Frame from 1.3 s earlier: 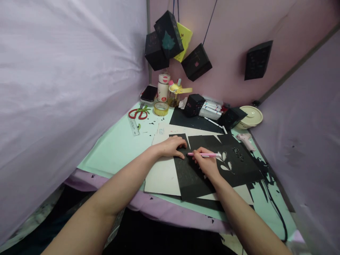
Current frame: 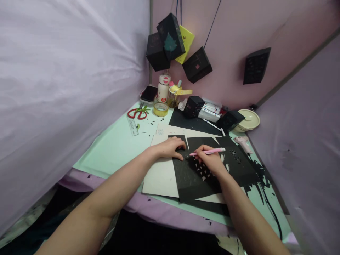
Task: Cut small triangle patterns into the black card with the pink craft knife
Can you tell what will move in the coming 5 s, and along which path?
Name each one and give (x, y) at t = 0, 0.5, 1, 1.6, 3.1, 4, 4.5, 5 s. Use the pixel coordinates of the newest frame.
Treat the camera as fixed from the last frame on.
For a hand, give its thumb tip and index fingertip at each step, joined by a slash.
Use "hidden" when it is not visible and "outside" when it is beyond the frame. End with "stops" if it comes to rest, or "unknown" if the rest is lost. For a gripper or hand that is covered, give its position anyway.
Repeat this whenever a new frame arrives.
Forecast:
black card with cut-out patterns: (211, 167) (209, 169) (209, 168) (209, 167) (208, 169) (202, 156) stops
left hand: (184, 161)/(184, 150) (183, 162)/(184, 151) (183, 162)/(184, 152) (183, 162)/(184, 152) (183, 162)/(184, 151) (178, 155)/(181, 155) stops
right hand: (196, 150)/(196, 155) (193, 150)/(194, 154) (192, 152)/(192, 156) (192, 152)/(192, 156) (195, 148)/(196, 153) (191, 150)/(191, 152) stops

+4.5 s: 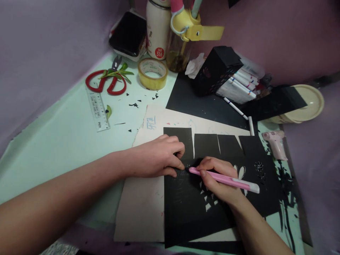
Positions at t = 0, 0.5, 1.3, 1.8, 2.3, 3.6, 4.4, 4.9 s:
pink craft knife: (224, 179) (224, 178) (225, 179) (224, 179) (225, 179) (224, 182) (224, 189) (224, 192)

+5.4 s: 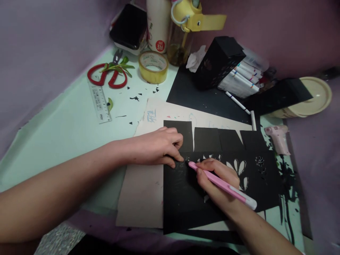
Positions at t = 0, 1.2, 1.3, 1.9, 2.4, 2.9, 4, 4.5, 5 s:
pink craft knife: (222, 184) (226, 182) (227, 180) (236, 172) (218, 157) (216, 158) (207, 170) (207, 172) (206, 173)
black card with cut-out patterns: (220, 176) (219, 176) (218, 176) (215, 176) (210, 169) (208, 165) (208, 163) stops
right hand: (199, 167)/(196, 171) (202, 167)/(197, 165) (202, 166)/(197, 162) (208, 160)/(205, 156) (195, 146)/(194, 147) (194, 148)/(193, 149) (190, 156)/(182, 154) (190, 157)/(184, 156) (190, 158)/(185, 159)

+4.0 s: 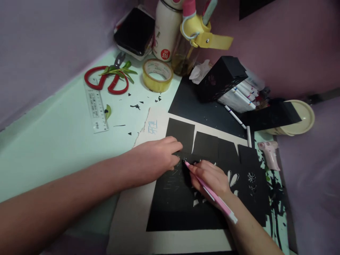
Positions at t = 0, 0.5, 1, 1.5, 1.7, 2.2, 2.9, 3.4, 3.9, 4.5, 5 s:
pink craft knife: (210, 191) (210, 192) (209, 193) (228, 193) (232, 184) (223, 190) (217, 195) (218, 195) (217, 195) (213, 199) (222, 199)
left hand: (175, 165)/(175, 166) (174, 164)/(173, 168) (173, 163)/(174, 166) (174, 164)/(176, 165) (172, 169)/(174, 166) (174, 174)/(176, 169) (174, 175)/(179, 168) (175, 173)/(181, 169) (175, 174)/(181, 169) (173, 172)/(182, 167) (173, 174)/(183, 167)
right hand: (192, 172)/(184, 171) (191, 173)/(186, 173) (191, 174)/(186, 175) (200, 171)/(199, 168) (204, 168)/(205, 167) (197, 170)/(198, 173) (194, 172)/(195, 174) (195, 172)/(195, 174) (195, 172)/(195, 175) (194, 172)/(192, 179) (199, 173)/(197, 179)

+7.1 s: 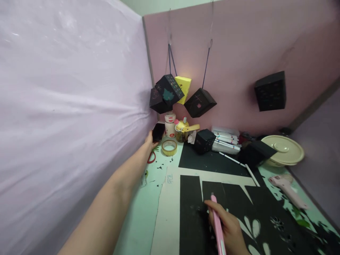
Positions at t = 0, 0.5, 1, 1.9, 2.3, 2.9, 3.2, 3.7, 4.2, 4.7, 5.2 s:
pink craft knife: (218, 227) (219, 229) (217, 229) (223, 221) (227, 220) (224, 218) (223, 218) (224, 217) (236, 210) (235, 209) (230, 219)
black card with cut-out patterns: (234, 223) (234, 223) (234, 223) (234, 223) (234, 223) (240, 232) (240, 232) (238, 234) (239, 239) (237, 236) (237, 235)
right hand: (210, 213)/(204, 204) (212, 211)/(204, 203) (212, 212)/(203, 204) (210, 203)/(205, 197) (212, 201)/(208, 194) (209, 201)/(205, 196) (208, 201)/(205, 196) (208, 200)/(204, 196) (218, 194)/(212, 190) (219, 194)/(211, 192) (211, 209)/(214, 215)

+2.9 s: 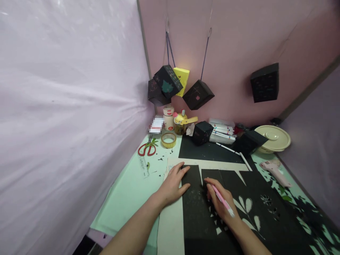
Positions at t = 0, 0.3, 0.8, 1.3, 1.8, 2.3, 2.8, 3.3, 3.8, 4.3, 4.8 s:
pink craft knife: (222, 198) (221, 198) (221, 197) (232, 191) (231, 190) (227, 199) (222, 204) stops
left hand: (187, 185)/(190, 168) (187, 185)/(187, 166) (192, 190)/(194, 171) (185, 172)/(185, 162) (191, 183)/(192, 177) (192, 195)/(198, 194) stops
right hand: (208, 186)/(204, 181) (207, 186)/(204, 182) (208, 185)/(203, 182) (216, 178)/(211, 176) (217, 179)/(210, 178) (210, 192)/(212, 197) (204, 195)/(207, 199) stops

